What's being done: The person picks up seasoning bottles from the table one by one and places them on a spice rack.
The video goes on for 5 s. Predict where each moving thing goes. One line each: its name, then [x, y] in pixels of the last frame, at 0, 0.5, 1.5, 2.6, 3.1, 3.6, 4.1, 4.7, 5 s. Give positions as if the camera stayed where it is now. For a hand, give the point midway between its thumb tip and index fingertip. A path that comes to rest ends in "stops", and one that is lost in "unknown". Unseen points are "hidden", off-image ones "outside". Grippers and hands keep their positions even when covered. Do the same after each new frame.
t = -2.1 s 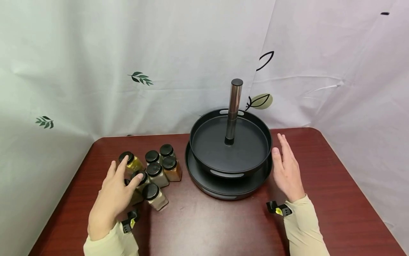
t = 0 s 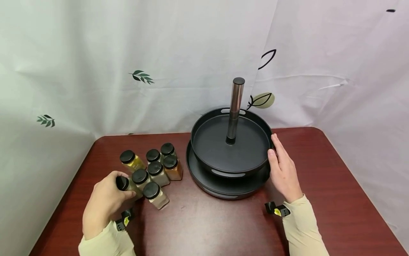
jar of olive-brown spice: [128, 187] [120, 184] [111, 164] [141, 147] [161, 140] [180, 128] [193, 124] [202, 126] [203, 128]
left hand: [125, 187] [115, 185] [101, 161] [130, 143] [155, 133] [177, 121] [190, 116] [201, 119] [202, 119]

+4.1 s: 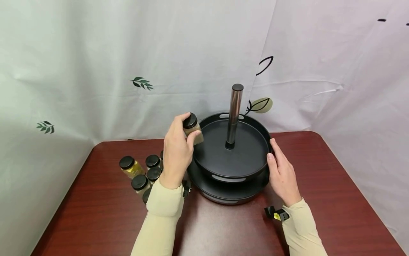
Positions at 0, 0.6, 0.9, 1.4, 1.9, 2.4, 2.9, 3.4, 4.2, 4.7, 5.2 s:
jar of olive-brown spice: [193, 129] [202, 131] stops
left hand: [190, 121] [201, 124] [202, 124] [201, 126] [201, 125] [185, 128] [151, 140] [122, 150] [113, 165] [123, 166] [125, 169]

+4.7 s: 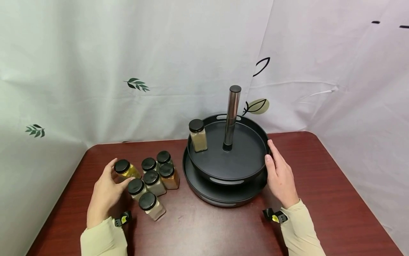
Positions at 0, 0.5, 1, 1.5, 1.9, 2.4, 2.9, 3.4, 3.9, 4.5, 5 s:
jar of yellow spice: [128, 170] [128, 169] [125, 170] [118, 169] [112, 164] [114, 159] [123, 154] [138, 151] [153, 151] [178, 146] [194, 145]
left hand: [118, 170] [120, 173] [117, 172] [107, 169] [100, 164] [103, 157] [114, 152] [130, 149] [145, 148] [171, 144] [190, 141]

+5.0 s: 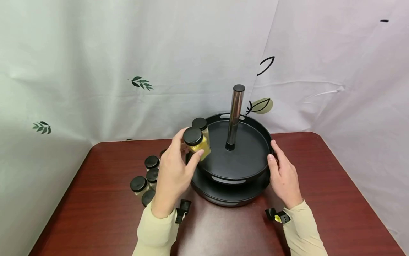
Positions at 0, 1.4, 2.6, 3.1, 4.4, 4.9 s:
left hand: [193, 140] [199, 147] [152, 147] [130, 160] [135, 187] [138, 195]

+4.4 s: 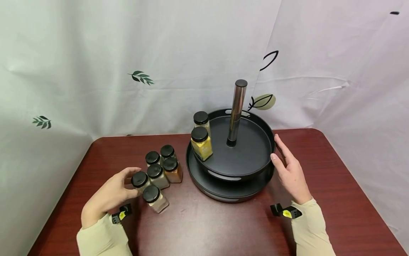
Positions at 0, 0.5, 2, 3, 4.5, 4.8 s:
jar of beige spice: [142, 182] [142, 182] [141, 181] [125, 168] [154, 150] [171, 145]
left hand: [136, 183] [139, 191] [137, 189] [119, 172] [149, 151] [168, 146]
right hand: [272, 146] [271, 146] [266, 152] stops

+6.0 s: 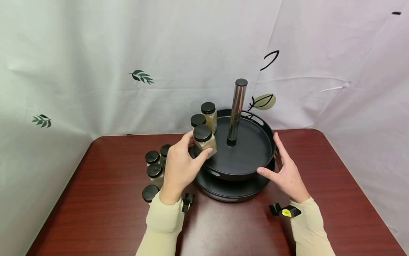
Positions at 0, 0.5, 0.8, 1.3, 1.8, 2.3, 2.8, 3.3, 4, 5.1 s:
left hand: [202, 141] [203, 144] [203, 145] [202, 145] [200, 144] [176, 139] [145, 140] [132, 147] [133, 159] [147, 163]

